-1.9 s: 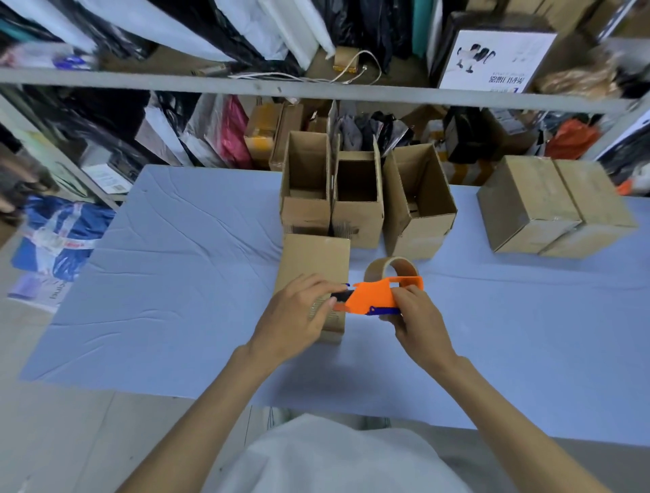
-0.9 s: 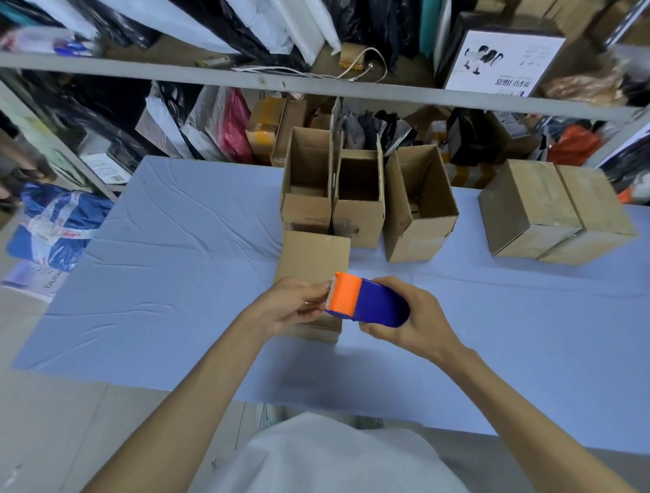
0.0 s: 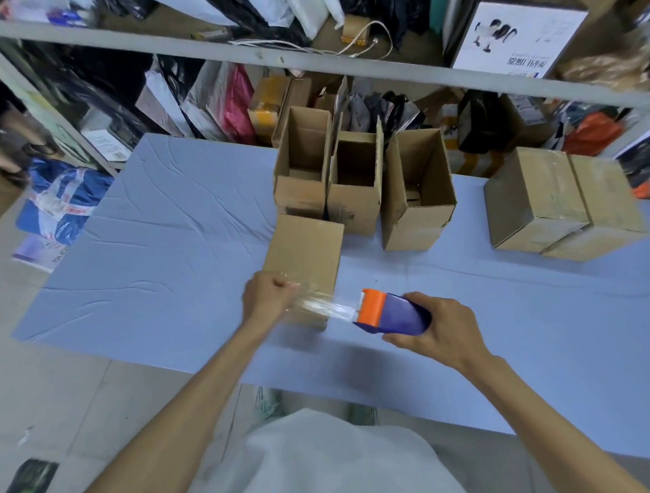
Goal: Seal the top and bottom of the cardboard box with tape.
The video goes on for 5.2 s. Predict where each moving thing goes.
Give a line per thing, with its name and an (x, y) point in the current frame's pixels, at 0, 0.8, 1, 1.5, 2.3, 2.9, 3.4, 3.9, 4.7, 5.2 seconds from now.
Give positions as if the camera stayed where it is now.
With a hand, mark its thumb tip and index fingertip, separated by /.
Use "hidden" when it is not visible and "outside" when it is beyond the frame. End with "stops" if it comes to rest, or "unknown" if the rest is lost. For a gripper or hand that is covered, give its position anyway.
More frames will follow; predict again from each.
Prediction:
orange and blue tape dispenser: (391, 313) (417, 330) (417, 333) (412, 334) (412, 339) (414, 342) (374, 331) (333, 321) (358, 318) (374, 313)
small closed cardboard box: (304, 264) (301, 268) (301, 269) (301, 269) (303, 270) (303, 268) (324, 275) (305, 275) (314, 273) (314, 271)
left hand: (295, 289)/(299, 297) (313, 304)/(297, 292) (319, 304)/(294, 296) (317, 306)/(291, 297) (312, 305)/(280, 293) (334, 292)/(288, 255) (309, 282)/(297, 261) (286, 285)/(275, 248) (310, 299)/(286, 244) (309, 296)/(287, 244)
right hand: (386, 338)/(397, 307) (410, 353)/(419, 320) (409, 355)/(418, 322) (406, 355)/(415, 323) (404, 356)/(413, 323) (399, 361)/(415, 322) (370, 346)/(386, 304) (349, 337)/(366, 294) (363, 336)/(372, 295) (383, 334)/(390, 296)

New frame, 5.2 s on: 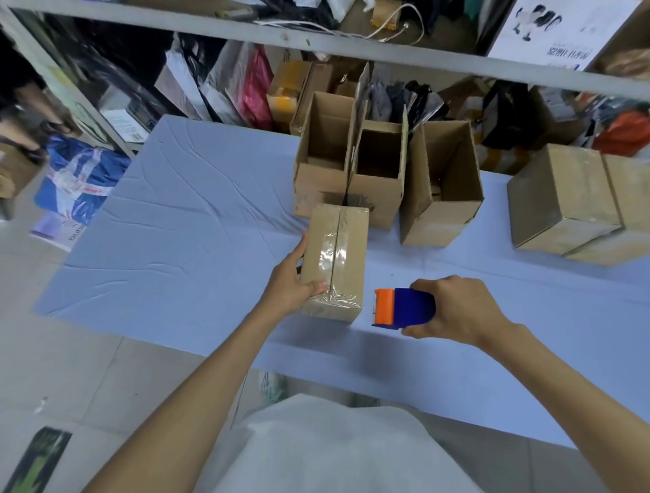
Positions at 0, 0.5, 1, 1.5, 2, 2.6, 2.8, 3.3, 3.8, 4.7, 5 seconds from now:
orange and blue tape dispenser: (403, 308) (384, 310) (388, 317) (418, 318) (419, 319) (400, 300) (424, 305) (398, 306) stops
left hand: (327, 287)/(306, 233) (327, 286)/(306, 234) (331, 288)/(310, 235) (324, 286)/(308, 233) (324, 285)/(309, 234) (330, 277)/(301, 250) (320, 289)/(301, 275) (311, 288)/(298, 275) (339, 259)/(315, 250) (325, 226)/(308, 209) (340, 220)/(308, 210)
right hand: (402, 329)/(409, 291) (388, 327)/(400, 300) (390, 333)/(405, 301) (415, 338)/(424, 298) (414, 337)/(432, 316) (411, 316)/(416, 292) (393, 307)/(381, 307) (371, 314)/(365, 305) (337, 303)/(374, 240) (358, 251)/(382, 212) (376, 232)/(379, 225)

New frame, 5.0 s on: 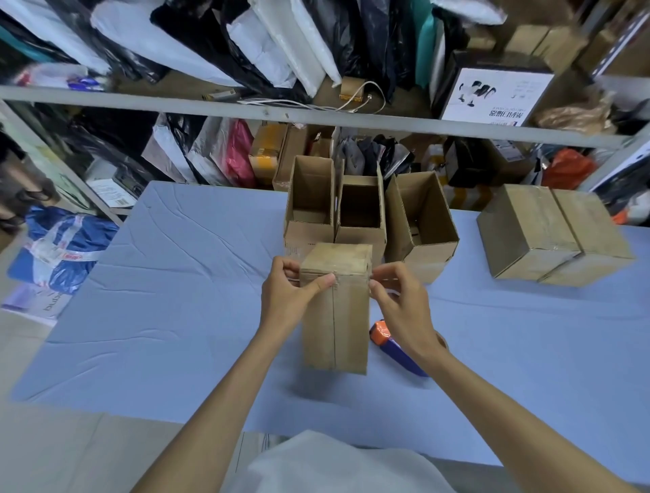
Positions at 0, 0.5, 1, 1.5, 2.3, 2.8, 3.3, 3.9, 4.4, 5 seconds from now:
small closed cardboard box: (336, 307) (327, 300) (330, 300) (327, 304) (328, 306) (330, 308) (337, 308) (328, 313) (326, 317) (330, 313)
left hand: (334, 273)/(302, 265) (311, 269)/(296, 259) (314, 266)/(303, 260) (311, 265)/(306, 273) (306, 277)/(298, 262) (309, 282)/(301, 272) (316, 273)/(308, 270) (306, 275)/(305, 273) (291, 276)/(301, 279) (298, 267)/(315, 265)
right hand: (368, 280)/(370, 274) (358, 274)/(361, 263) (358, 272)/(365, 269) (344, 279)/(349, 279) (341, 282)/(354, 263) (342, 286)/(346, 265) (363, 275)/(357, 256) (351, 287)/(357, 286) (351, 281)/(355, 289) (369, 277)/(358, 286)

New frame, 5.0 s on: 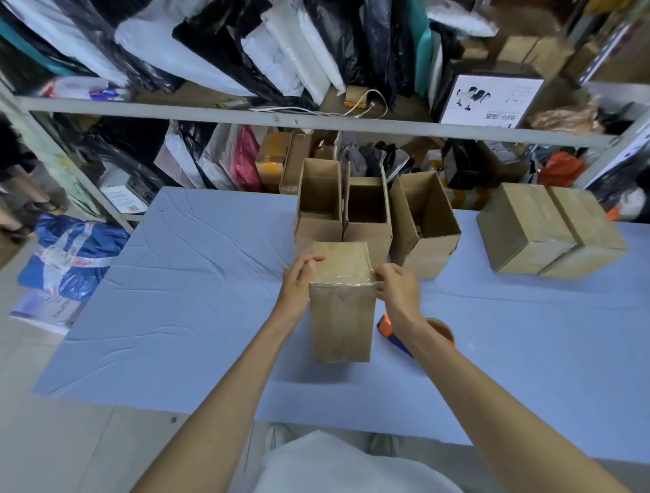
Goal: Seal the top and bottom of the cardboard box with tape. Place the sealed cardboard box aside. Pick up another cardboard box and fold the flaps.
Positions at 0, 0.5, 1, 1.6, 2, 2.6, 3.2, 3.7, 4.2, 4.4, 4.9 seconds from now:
small closed cardboard box: (342, 301) (341, 301) (369, 275) (471, 250) (509, 221) (498, 197) (474, 225) (476, 224) (482, 223) stops
brown cardboard box with flaps: (422, 224) (422, 224) (422, 224) (422, 224) (422, 224) (422, 224) (422, 224) (436, 201) (444, 207) (471, 199) (464, 261)
left hand: (312, 258)/(327, 256) (304, 263)/(311, 255) (368, 261)/(347, 222) (495, 243)/(460, 214) (530, 225)/(492, 198) (516, 204)/(485, 184) (485, 224)/(460, 212) (462, 188)/(457, 169) (429, 199)/(432, 183) (441, 171)/(421, 143) (400, 219)/(406, 209)
right hand: (378, 267)/(368, 276) (348, 310)/(369, 287) (388, 257)/(412, 252) (529, 241)/(538, 227) (550, 227)/(566, 219) (538, 196)/(545, 179) (500, 226)/(507, 217) (506, 218)/(506, 213) (470, 215)/(460, 211) (497, 199)/(487, 197) (497, 231)/(482, 225)

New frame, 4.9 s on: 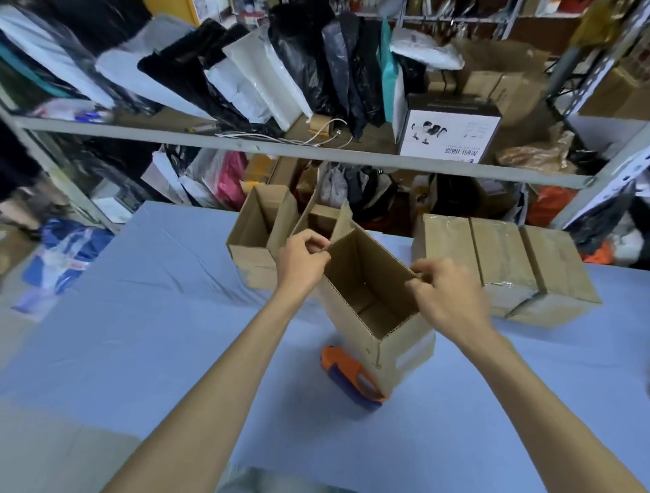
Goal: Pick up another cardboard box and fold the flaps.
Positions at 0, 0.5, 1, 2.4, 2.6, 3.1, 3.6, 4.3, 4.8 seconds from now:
orange and blue tape dispenser: (352, 378) (352, 378) (352, 378) (352, 378) (352, 378) (352, 378) (352, 378) (340, 365) (356, 348)
brown cardboard box with flaps: (376, 308) (295, 321) (242, 329) (243, 331) (241, 331) (242, 335) (246, 338) stops
left hand: (325, 256)/(330, 247) (252, 281)/(252, 272) (197, 306)/(196, 284) (223, 319)/(215, 314) (223, 325)/(219, 329) (219, 327)/(207, 292) (222, 321)/(215, 322) (227, 321)/(216, 307) (227, 320)/(215, 307)
right hand: (412, 279)/(400, 271) (337, 291)/(324, 289) (275, 303)/(277, 300) (273, 318)/(282, 319) (268, 339)/(277, 333) (275, 337)/(290, 296) (283, 332)/(299, 313) (342, 372)/(353, 363) (357, 370)/(361, 361)

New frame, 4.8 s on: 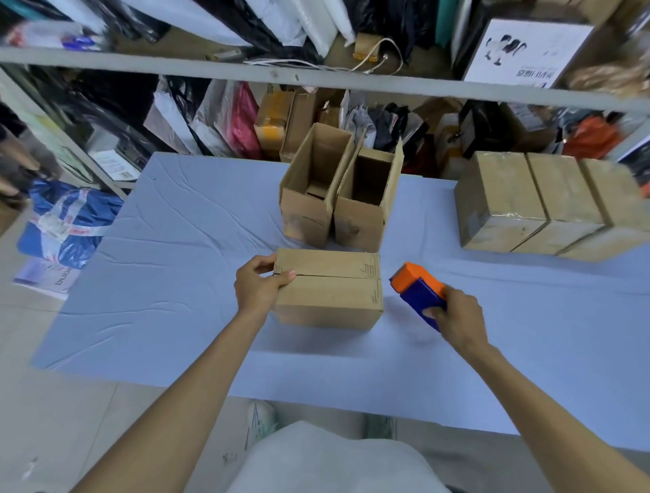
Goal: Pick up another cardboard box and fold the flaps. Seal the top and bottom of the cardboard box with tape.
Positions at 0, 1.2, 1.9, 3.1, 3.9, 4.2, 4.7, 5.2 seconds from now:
orange and blue tape dispenser: (420, 293) (341, 244) (316, 245) (317, 244) (314, 254) (308, 268) (305, 280) (344, 279)
brown cardboard box with flaps: (328, 289) (360, 308) (360, 308) (360, 308) (360, 308) (360, 311) (359, 314) (365, 313)
left hand: (297, 273)/(281, 260) (336, 253)/(343, 260) (328, 261)/(329, 264) (299, 272)/(296, 278) (303, 285)/(307, 291) (310, 287)/(301, 277) (319, 266)/(317, 276) (318, 268)/(315, 279)
right hand: (433, 313)/(436, 304) (366, 289)/(372, 247) (352, 292)/(362, 253) (346, 299)/(357, 256) (343, 296)/(354, 256) (339, 294)/(352, 255) (338, 294)/(351, 254) (358, 298)/(362, 255)

